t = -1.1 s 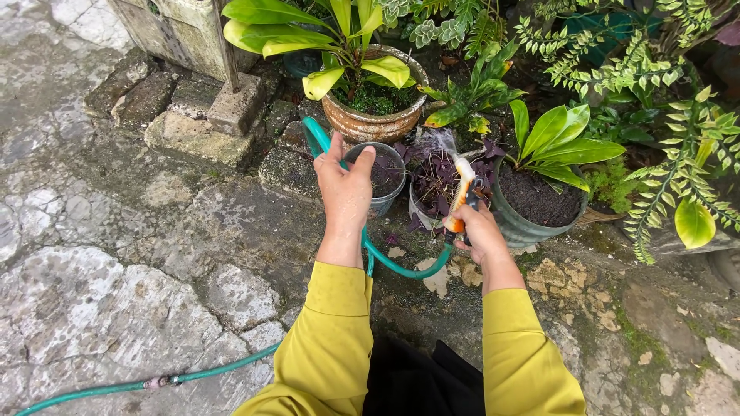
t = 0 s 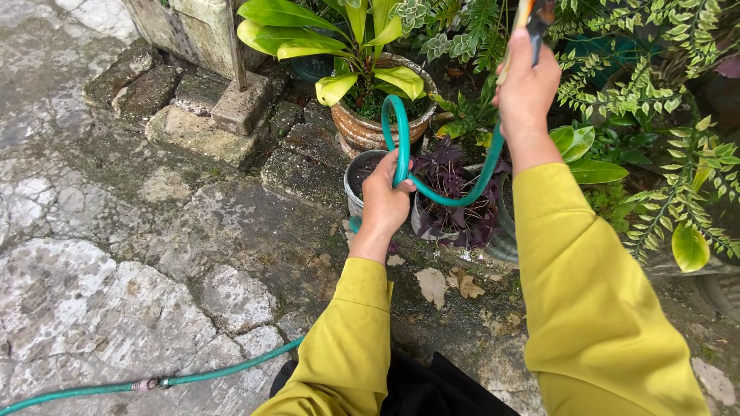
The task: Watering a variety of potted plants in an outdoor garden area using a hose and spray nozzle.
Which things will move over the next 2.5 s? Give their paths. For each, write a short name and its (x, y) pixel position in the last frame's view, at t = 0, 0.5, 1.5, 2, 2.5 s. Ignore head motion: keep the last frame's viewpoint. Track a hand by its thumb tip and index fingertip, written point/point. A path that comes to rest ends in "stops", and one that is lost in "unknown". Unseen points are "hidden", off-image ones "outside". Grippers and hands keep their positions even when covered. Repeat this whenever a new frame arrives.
green garden hose: (402, 144) (391, 131) (371, 140) (383, 136) (412, 143)
orange and white spray nozzle: (532, 18) (516, 27) (482, 47) (464, 42) (492, 87)
left hand: (408, 181)/(402, 146) (397, 169)/(385, 133) (385, 162)/(367, 135) (391, 158)/(376, 135) (414, 167)/(403, 143)
right hand: (518, 33)/(504, 55) outside (492, 37)/(475, 40) (470, 36)/(460, 23) (497, 79)/(488, 77)

